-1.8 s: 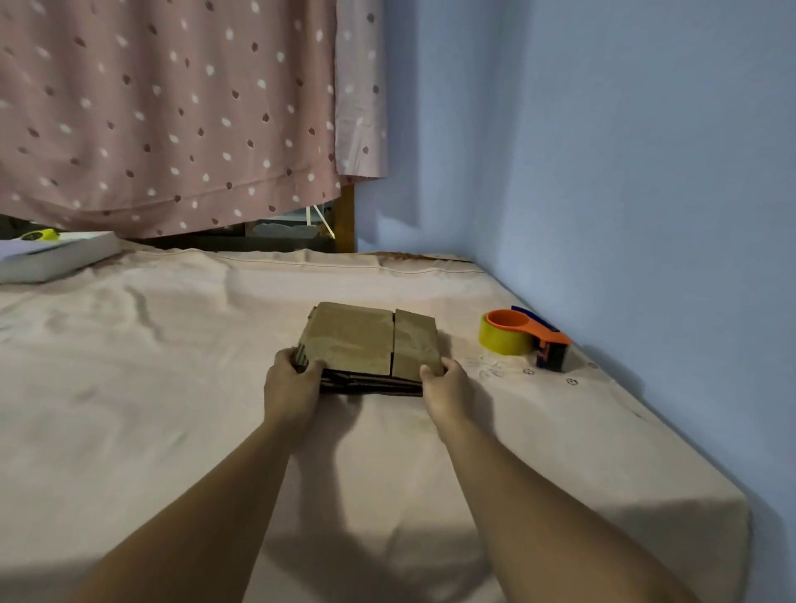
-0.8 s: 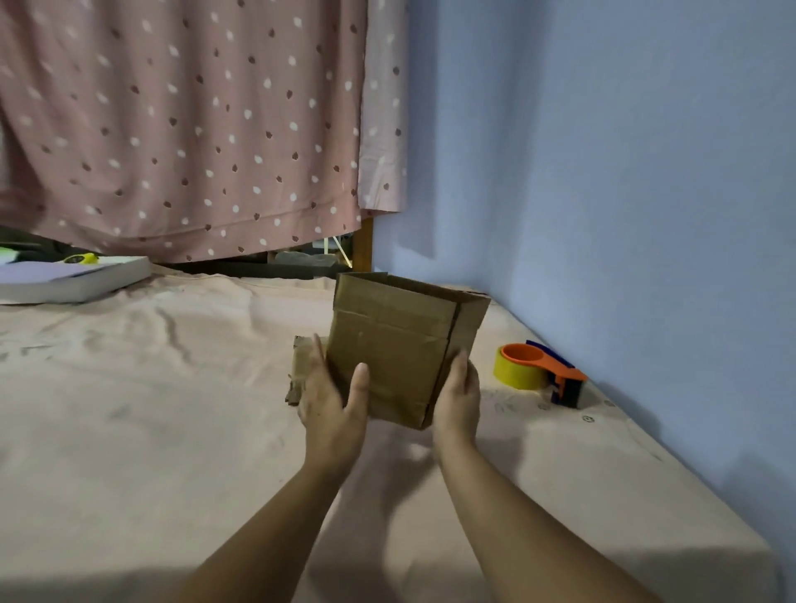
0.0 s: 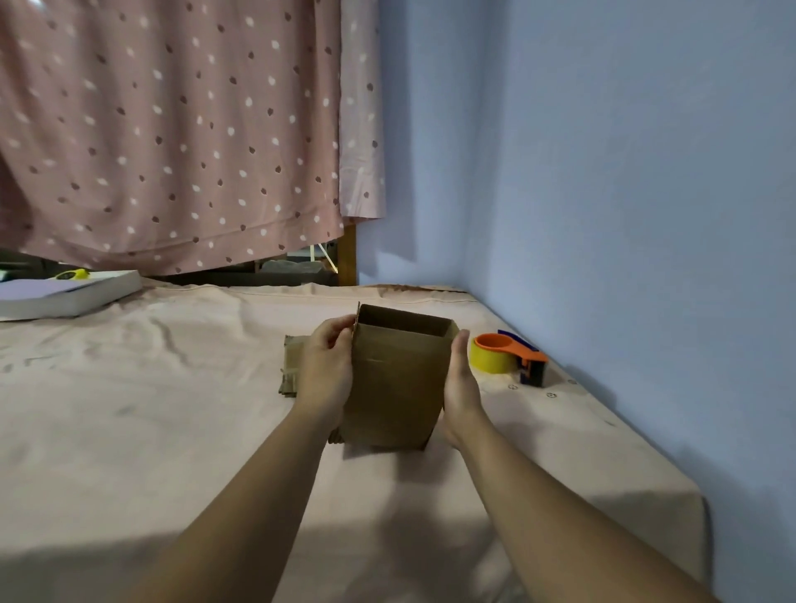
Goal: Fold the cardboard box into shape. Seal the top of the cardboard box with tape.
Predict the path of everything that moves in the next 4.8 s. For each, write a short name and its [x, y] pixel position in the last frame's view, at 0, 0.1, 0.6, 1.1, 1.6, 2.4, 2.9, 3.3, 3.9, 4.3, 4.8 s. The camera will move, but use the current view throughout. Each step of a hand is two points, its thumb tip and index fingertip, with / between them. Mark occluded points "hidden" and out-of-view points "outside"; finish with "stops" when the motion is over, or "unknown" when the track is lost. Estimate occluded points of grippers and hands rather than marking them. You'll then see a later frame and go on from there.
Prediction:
brown cardboard box: [397, 379] [397, 378] [387, 382] [389, 380] [382, 382] [373, 395] [370, 394] [369, 399] [373, 394] stops
left hand: [341, 324]/[350, 311] [340, 327]/[352, 306] [341, 318]/[349, 300] [363, 320]/[364, 301] [331, 305]/[353, 305] [339, 344]/[350, 348] [329, 348]/[340, 320] [318, 361]/[354, 352] [413, 367]/[390, 363] [409, 361]/[390, 350] [406, 362]/[385, 348]
right hand: [462, 324]/[445, 338] [460, 321]/[446, 337] [436, 318]/[414, 337] [443, 326]/[427, 349] [423, 348]/[409, 343] [390, 342]/[387, 350] [393, 349]/[405, 323] [396, 350]/[396, 354] [441, 334]/[434, 337] [481, 359]/[478, 330] [494, 368]/[496, 355]

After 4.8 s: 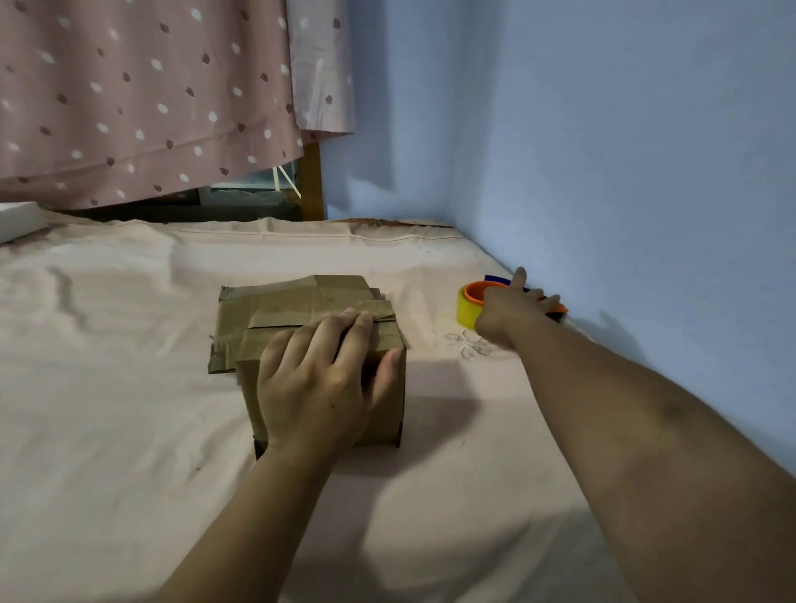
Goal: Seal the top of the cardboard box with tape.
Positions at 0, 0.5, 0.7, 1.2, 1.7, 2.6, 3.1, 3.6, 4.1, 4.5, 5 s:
brown cardboard box: [326, 378] [330, 375] [327, 374] [330, 381] [335, 390] [328, 388] [325, 389] [318, 393] [328, 387] stops
orange and blue tape dispenser with yellow tape: [504, 305] [525, 314] [519, 311] [498, 234] [416, 100] outside outside [367, 170] [419, 223] [430, 226] [424, 228]
left hand: [382, 333]/[352, 312] [386, 333]/[354, 313] [387, 333]/[356, 313] [392, 347]/[364, 331] [396, 338]/[376, 306] [333, 300]/[346, 282] [345, 302]/[336, 256] [299, 223]/[306, 214] [279, 243]/[286, 218] [271, 242]/[279, 220] [254, 257]/[256, 228]
right hand: [496, 325]/[498, 307] [467, 328]/[491, 314] [484, 340]/[471, 323] [447, 252]/[468, 231] [451, 13]/[438, 32] outside [384, 51]/[373, 84] [388, 220]/[388, 223] [422, 251]/[427, 257] [448, 264]/[430, 264] [445, 270]/[422, 269]

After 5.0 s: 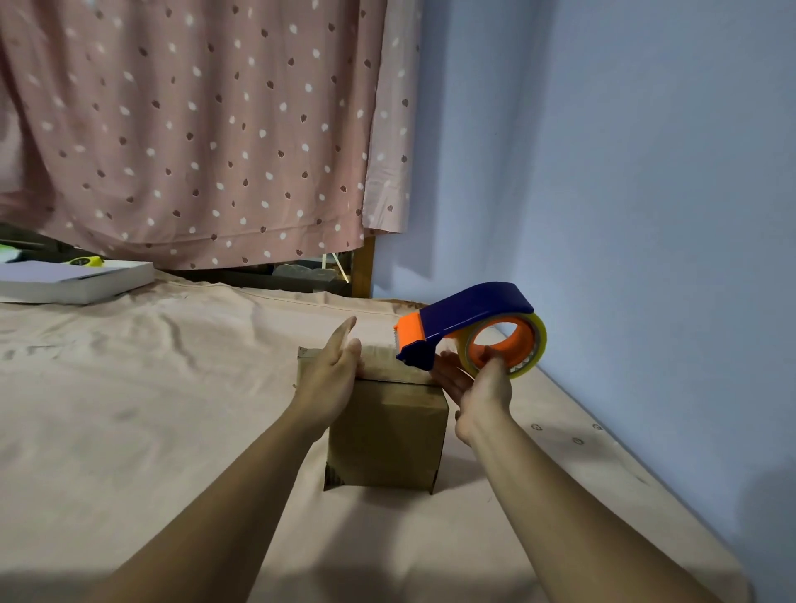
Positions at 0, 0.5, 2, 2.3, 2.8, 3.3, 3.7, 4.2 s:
orange and blue tape dispenser with yellow tape: [476, 328] [471, 338] [471, 341] [471, 343] [470, 385] [477, 369] [471, 326] [475, 384]
left hand: [357, 331]/[354, 311] [355, 343]/[337, 313] [334, 361]/[332, 344] [389, 384]/[365, 355] [391, 389]/[375, 359] [392, 392]/[376, 359] [391, 392]/[374, 361] [390, 394]/[374, 366]
right hand: [482, 354]/[463, 352] [478, 352]/[468, 358] [477, 363]/[467, 365] [489, 361]/[478, 371] [470, 414]/[509, 402] [522, 358]/[523, 329] [510, 314]/[519, 250] [511, 407]/[517, 364]

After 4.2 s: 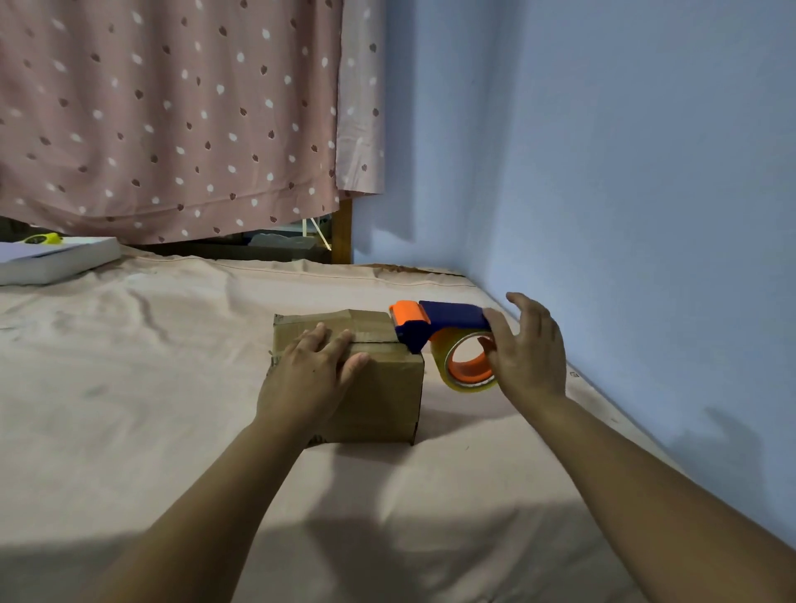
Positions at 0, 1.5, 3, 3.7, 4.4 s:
orange and blue tape dispenser with yellow tape: [451, 338] [485, 348] [472, 333] [478, 335] [508, 413]
left hand: [363, 352]/[348, 326] [408, 375]/[404, 323] [431, 372]/[420, 316] [430, 378]/[422, 350] [426, 385]/[414, 317]
right hand: [487, 358]/[492, 316] [510, 340]/[476, 292] [467, 320]/[440, 304] [466, 335]/[451, 327] [512, 405]/[520, 400]

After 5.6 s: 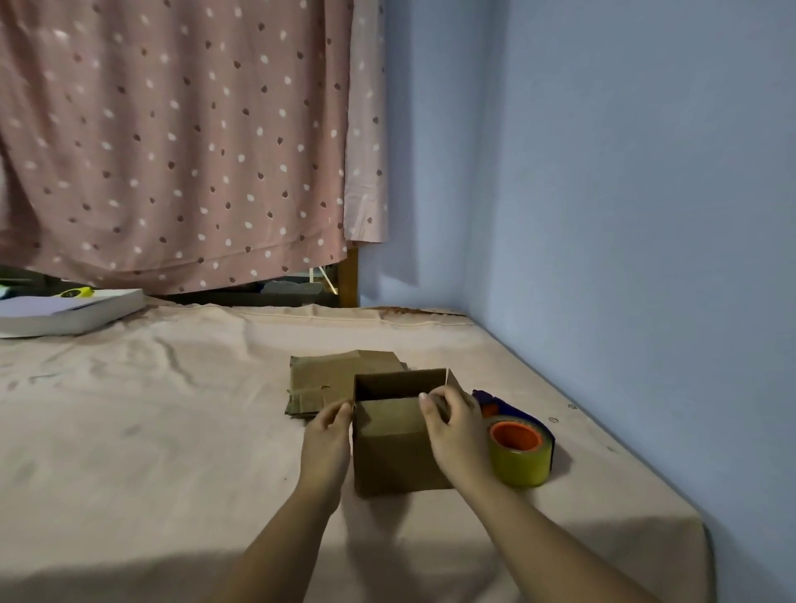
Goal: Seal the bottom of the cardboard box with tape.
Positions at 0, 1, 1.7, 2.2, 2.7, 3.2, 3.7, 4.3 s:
brown cardboard box: [403, 435] [401, 442] [395, 444] [406, 447] [406, 445] [406, 445] [408, 445] [401, 452]
orange and blue tape dispenser with yellow tape: [514, 444] [514, 444] [514, 444] [514, 444] [503, 440] [511, 440] [491, 370] [426, 359]
left hand: [344, 396]/[351, 394] [388, 396]/[356, 360] [379, 401]/[358, 359] [405, 405]/[409, 411] [411, 421]/[407, 421] [408, 434]/[407, 430] [415, 403]/[414, 397] [415, 372]/[390, 344]
right hand: [424, 394]/[426, 396] [432, 397]/[455, 359] [431, 412]/[430, 387] [433, 415]/[421, 410] [504, 411]/[506, 378] [514, 432]/[524, 426] [484, 384]/[477, 375] [439, 361]/[448, 314]

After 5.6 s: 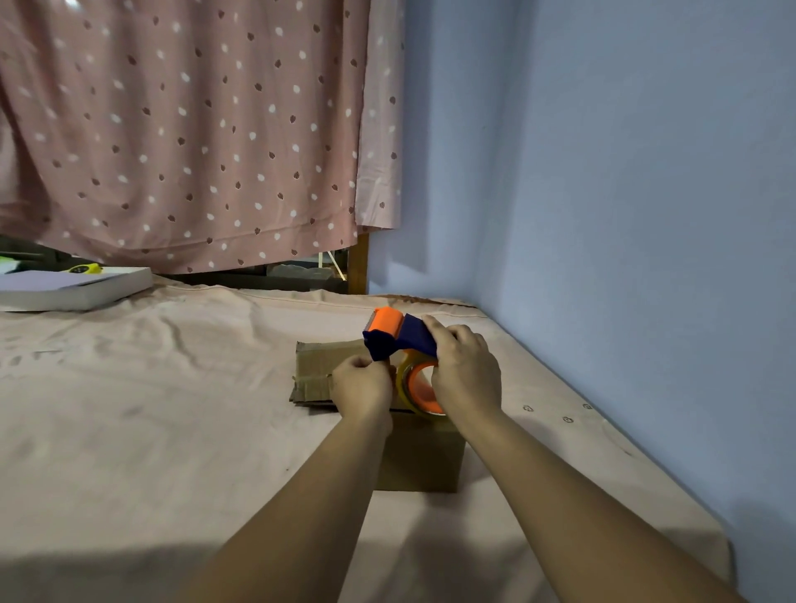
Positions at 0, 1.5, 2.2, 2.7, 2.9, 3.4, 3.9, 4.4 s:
orange and blue tape dispenser with yellow tape: [413, 361] [436, 357] [438, 359] [439, 358] [439, 358] [440, 358] [428, 354] [472, 360]
left hand: [376, 363]/[383, 361] [350, 408]/[353, 406] [346, 404]/[354, 419] [332, 403]/[334, 390] [380, 408]/[351, 387] [427, 429]/[370, 369] [426, 430]/[381, 374] [427, 429]/[384, 375]
right hand: [430, 351]/[434, 300] [450, 364]/[464, 344] [454, 373]/[468, 349] [452, 371]/[467, 350] [452, 373]/[468, 352] [449, 375]/[466, 355] [447, 354]/[450, 323] [496, 362]/[492, 335]

